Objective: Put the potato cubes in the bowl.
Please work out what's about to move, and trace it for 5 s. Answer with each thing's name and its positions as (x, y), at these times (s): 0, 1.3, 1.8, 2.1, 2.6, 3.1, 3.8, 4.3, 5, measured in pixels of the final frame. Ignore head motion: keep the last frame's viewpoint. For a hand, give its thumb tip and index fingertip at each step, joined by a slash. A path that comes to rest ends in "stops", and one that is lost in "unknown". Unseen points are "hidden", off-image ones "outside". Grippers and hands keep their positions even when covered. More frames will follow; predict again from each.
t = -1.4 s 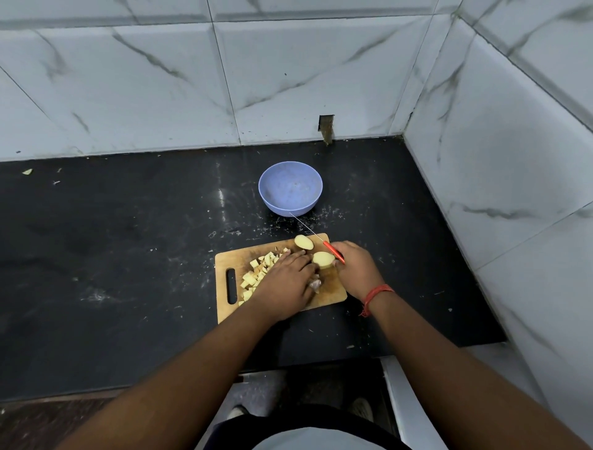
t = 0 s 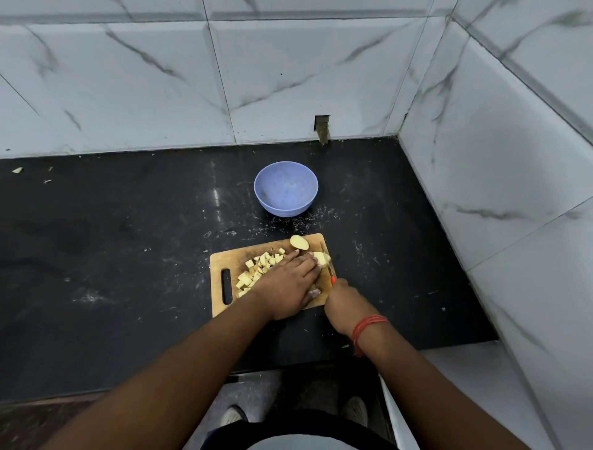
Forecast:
red-handled knife: (332, 274) (333, 303) (326, 285) (322, 284) (343, 296) (354, 254) (352, 261) (333, 264) (343, 311)
oval potato piece: (299, 242) (299, 242) (299, 242) (299, 242) (299, 242) (300, 240) (329, 279) (322, 283) (322, 284)
left hand: (319, 288)/(318, 263) (319, 284)/(316, 260) (311, 284)/(312, 260) (313, 284)/(311, 262) (311, 276)/(307, 256) (302, 258)/(297, 246) (333, 302)/(333, 288) (326, 311)/(321, 289) (319, 313)/(318, 285)
right hand: (337, 297)/(338, 290) (333, 333)/(334, 339) (329, 308)/(331, 302) (323, 309)/(323, 305) (338, 313)/(337, 324) (349, 273)/(342, 275) (348, 279)/(341, 280) (335, 281)/(327, 280) (346, 328)/(349, 328)

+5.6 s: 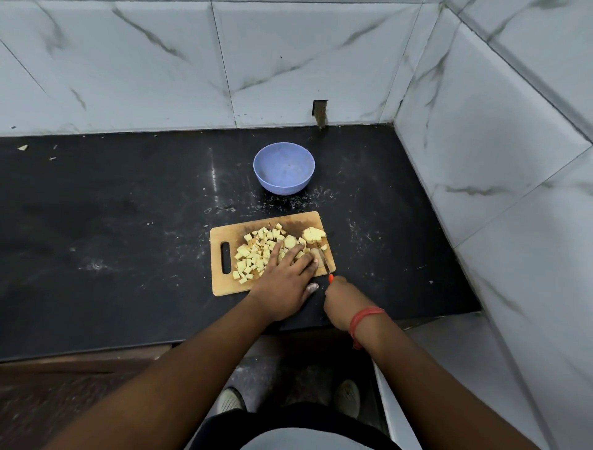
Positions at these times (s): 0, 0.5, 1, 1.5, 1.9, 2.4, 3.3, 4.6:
red-handled knife: (330, 274) (328, 275) (341, 289) (327, 281) (323, 275) (323, 283) (325, 236) (316, 243)
right hand: (330, 296)/(335, 291) (328, 297)/(330, 287) (347, 310)/(349, 306) (330, 305)/(331, 293) (326, 314)/(329, 307) (317, 317)/(318, 310) (328, 254)/(329, 254) (334, 257)/(322, 248)

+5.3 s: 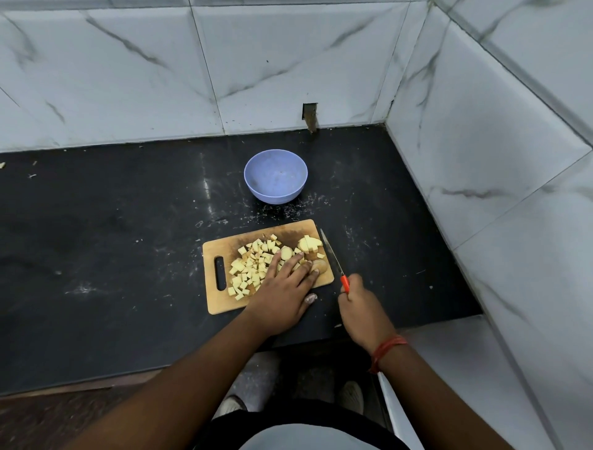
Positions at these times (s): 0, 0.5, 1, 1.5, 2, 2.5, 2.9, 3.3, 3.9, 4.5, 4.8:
red-handled knife: (342, 275) (337, 292) (331, 283) (337, 299) (331, 294) (326, 291) (342, 306) (352, 252) (346, 252) (348, 257) (348, 257)
bunch of potato cubes: (255, 264) (255, 264) (255, 264) (255, 264) (255, 264) (255, 264) (255, 264) (255, 264) (282, 263) (276, 262) (276, 262)
left hand: (314, 294)/(315, 268) (314, 294)/(313, 269) (315, 293)/(313, 271) (316, 293)/(313, 270) (311, 294)/(310, 267) (311, 293)/(309, 270) (314, 295)/(310, 270) (317, 280)/(312, 255) (276, 271)/(268, 248) (275, 269)/(253, 241) (278, 261)/(264, 234)
right hand: (342, 289)/(342, 290) (341, 304)/(344, 307) (337, 309)/(339, 300) (334, 324)/(336, 318) (334, 313)/(337, 306) (325, 309)/(329, 298) (342, 318)/(342, 323) (358, 265)/(360, 260) (331, 252)/(340, 246) (284, 264)/(292, 230) (279, 248)/(279, 234)

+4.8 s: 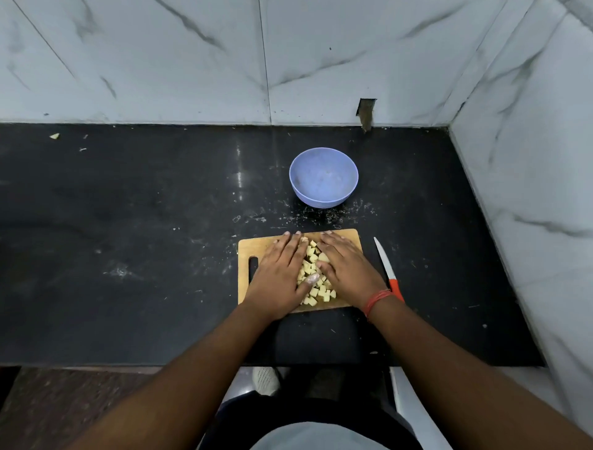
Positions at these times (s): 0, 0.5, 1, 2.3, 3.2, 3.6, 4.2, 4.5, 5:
bunch of potato cubes: (313, 273) (311, 273) (309, 270) (320, 181) (311, 271) (308, 270) (305, 259) (308, 257) (319, 212)
left hand: (316, 273)/(303, 240) (313, 262)/(305, 248) (307, 246)/(298, 256) (326, 132)/(323, 159) (312, 272)/(302, 244) (314, 270)/(302, 249) (308, 246)/(299, 256) (305, 240)/(300, 255) (311, 190)/(312, 212)
right hand: (318, 259)/(319, 242) (315, 256)/(312, 241) (314, 251)/(312, 250) (322, 167)/(315, 169) (318, 304)/(314, 247) (304, 274)/(298, 238) (311, 257)/(311, 252) (313, 252)/(312, 246) (322, 199)/(324, 216)

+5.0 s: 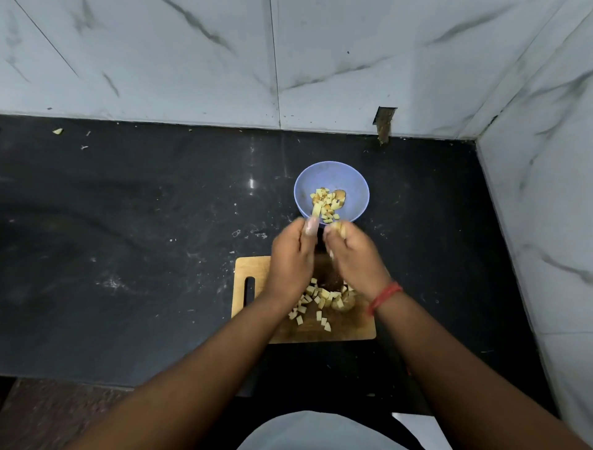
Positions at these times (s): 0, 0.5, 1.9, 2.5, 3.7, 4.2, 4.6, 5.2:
bunch of potato cubes: (322, 244) (326, 202) (308, 297) (304, 291) (328, 196) (306, 294) (308, 297) (303, 295)
left hand: (313, 218)/(313, 243) (337, 153)/(325, 179) (315, 309)/(305, 272) (311, 282)/(299, 285) (330, 163)/(323, 184) (298, 248)/(302, 238) (315, 315)/(304, 268) (311, 302)/(292, 289)
right hand: (326, 227)/(327, 245) (336, 183)/(332, 183) (306, 306)/(311, 271) (313, 286)/(320, 285) (340, 177)/(336, 183) (330, 234)/(322, 230) (309, 308)/(310, 262) (312, 288)/(304, 275)

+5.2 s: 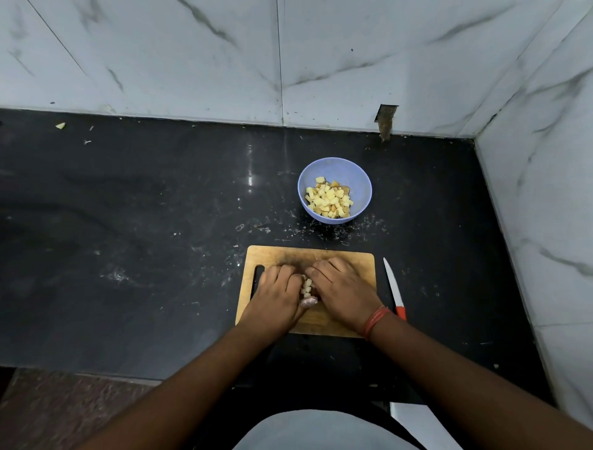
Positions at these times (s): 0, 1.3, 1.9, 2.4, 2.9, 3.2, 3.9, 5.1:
bunch of potato cubes: (307, 288) (335, 189) (311, 289) (302, 295) (309, 290) (311, 294) (318, 288) (316, 291)
left hand: (315, 295)/(295, 282) (334, 143)/(332, 172) (298, 196)/(313, 200) (294, 298)/(279, 287) (299, 305)/(294, 278) (300, 306)/(300, 290) (303, 293)/(305, 294) (303, 303)/(294, 284)
right hand: (316, 282)/(307, 269) (343, 156)/(337, 170) (336, 210)/(325, 214) (309, 289)/(306, 280) (317, 296)/(310, 261) (319, 300)/(313, 291) (328, 281)/(321, 279) (333, 297)/(330, 279)

